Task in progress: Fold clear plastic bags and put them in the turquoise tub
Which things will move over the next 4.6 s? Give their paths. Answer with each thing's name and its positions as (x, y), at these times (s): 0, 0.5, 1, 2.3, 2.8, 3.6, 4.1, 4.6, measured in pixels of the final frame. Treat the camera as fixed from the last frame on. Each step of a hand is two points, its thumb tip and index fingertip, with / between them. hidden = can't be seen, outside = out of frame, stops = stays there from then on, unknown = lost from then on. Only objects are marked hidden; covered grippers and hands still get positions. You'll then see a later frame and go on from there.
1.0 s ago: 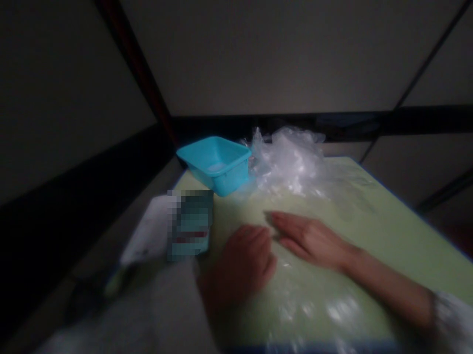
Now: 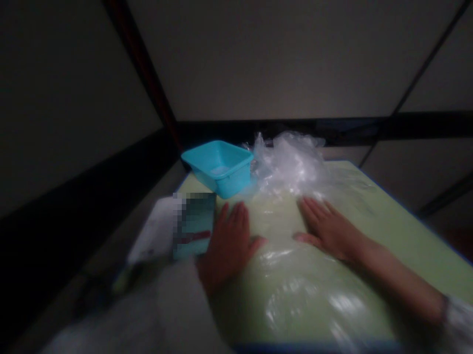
left hand: (264, 240)/(251, 213) (272, 248)/(269, 220) (273, 253)/(267, 220) (253, 224)/(257, 216) (249, 216)/(252, 208) (266, 242)/(270, 231) (272, 250)/(284, 235) (267, 241)/(272, 228)
right hand: (295, 240)/(297, 203) (279, 269)/(272, 222) (294, 245)/(292, 207) (296, 258)/(281, 233) (296, 263)/(278, 234) (298, 251)/(284, 226) (297, 251)/(283, 226) (315, 212)/(310, 211)

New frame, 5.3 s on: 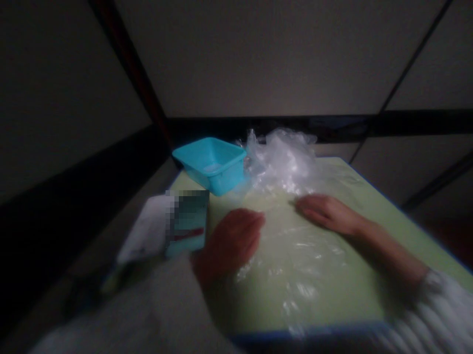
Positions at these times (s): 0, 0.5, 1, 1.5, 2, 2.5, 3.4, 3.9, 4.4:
clear plastic bag: (288, 256) (285, 245) (285, 236) (282, 231) stops
left hand: (257, 237)/(268, 230) outside/(298, 345) (272, 256)/(274, 262) (270, 262)/(285, 252) (294, 317)/(300, 256) (292, 317)/(298, 258) (290, 312)/(299, 258) (292, 314)/(301, 256) (291, 314)/(301, 264)
right hand: (304, 214)/(294, 210) (302, 216)/(295, 215) (303, 221)/(296, 218) (315, 252)/(296, 237) (324, 255)/(303, 244) (341, 257)/(319, 244) (337, 247)/(318, 238) (352, 239)/(328, 230) (336, 250)/(327, 241)

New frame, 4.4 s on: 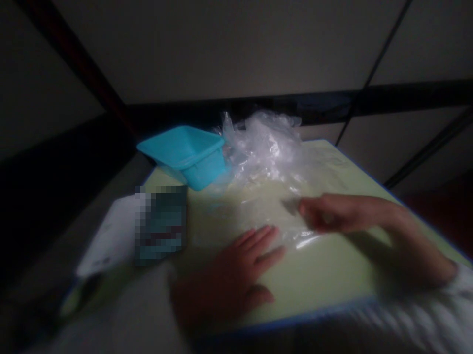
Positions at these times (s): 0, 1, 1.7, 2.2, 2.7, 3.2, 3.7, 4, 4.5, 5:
left hand: (278, 304)/(287, 253) (278, 301)/(285, 249) (280, 295)/(284, 250) (274, 292)/(281, 253) (272, 292)/(281, 257) (272, 289)/(283, 255) (271, 286)/(282, 253) (272, 285)/(281, 255) (253, 249)/(260, 242) (248, 241)/(254, 233)
right hand: (321, 234)/(312, 226) (292, 245)/(290, 249) (288, 245)/(287, 244) (292, 256)/(290, 253) (317, 250)/(319, 248) (327, 246)/(333, 242) (291, 213)/(292, 213) (291, 218)/(294, 219) (289, 203)/(280, 205) (290, 209)/(284, 213)

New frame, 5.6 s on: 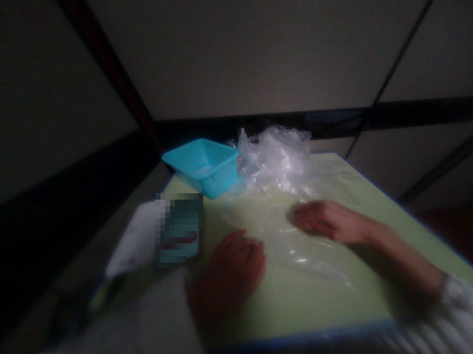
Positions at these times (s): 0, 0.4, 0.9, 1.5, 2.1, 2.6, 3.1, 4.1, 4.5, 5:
clear plastic bag: (281, 238) (285, 250) (291, 256) (292, 266) (291, 268) (294, 276) (294, 274) (282, 264) (286, 233) (286, 224)
left hand: (260, 254)/(265, 254) (260, 253)/(266, 247) outside/(317, 332) (251, 237)/(257, 224) (259, 239)/(271, 245) (264, 235)/(274, 243) (261, 226)/(267, 237) (267, 235)/(273, 246) (266, 241)/(275, 252) (265, 232)/(273, 244)
right hand: (304, 228)/(304, 237) (305, 248)/(307, 260) (299, 226)/(284, 225) (301, 214)/(288, 210) (296, 220)/(286, 217) (303, 244)/(303, 249) (311, 276)/(312, 268) (321, 315)/(320, 323) (305, 237)/(305, 238) (325, 233)/(313, 234)

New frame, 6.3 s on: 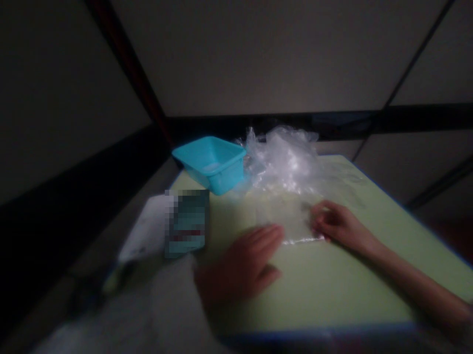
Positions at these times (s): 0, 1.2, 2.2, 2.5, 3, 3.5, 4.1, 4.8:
clear plastic bag: (287, 221) (283, 219) (285, 218) (287, 218) (287, 217) (293, 221) (299, 244) (301, 251)
left hand: (277, 273)/(289, 239) (280, 287)/(283, 240) (268, 258)/(275, 234) (266, 251)/(274, 232) (262, 246)/(271, 231) (264, 241)/(271, 237) (274, 245)/(267, 255) (270, 236)/(271, 228)
right hand: (311, 224)/(315, 217) (310, 251)/(297, 231) (323, 235)/(313, 231) (324, 230)/(311, 224) (324, 227)/(315, 225) (327, 221)/(323, 225) (330, 216)/(334, 223) (319, 215)/(323, 221)

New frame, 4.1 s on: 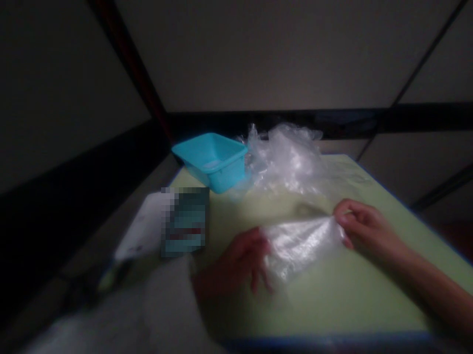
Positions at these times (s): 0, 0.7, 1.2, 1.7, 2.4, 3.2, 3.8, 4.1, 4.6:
clear plastic bag: (302, 246) (303, 254) (281, 224) (280, 222) (280, 235) (282, 243) (282, 248) stops
left hand: (275, 247)/(267, 256) (271, 237)/(272, 228) (250, 222)/(240, 194) (255, 232)/(263, 219) (253, 230)/(260, 219) (259, 231)/(261, 212) (256, 232)/(261, 212) (258, 237)/(263, 215) (277, 272)/(276, 223)
right hand: (334, 217)/(338, 225) (322, 216)/(326, 222) (326, 250)/(333, 257) (308, 241)/(299, 231) (303, 265)/(290, 220) (302, 273)/(290, 218) (304, 279)/(290, 221) (306, 274)/(292, 218) (302, 290)/(287, 223)

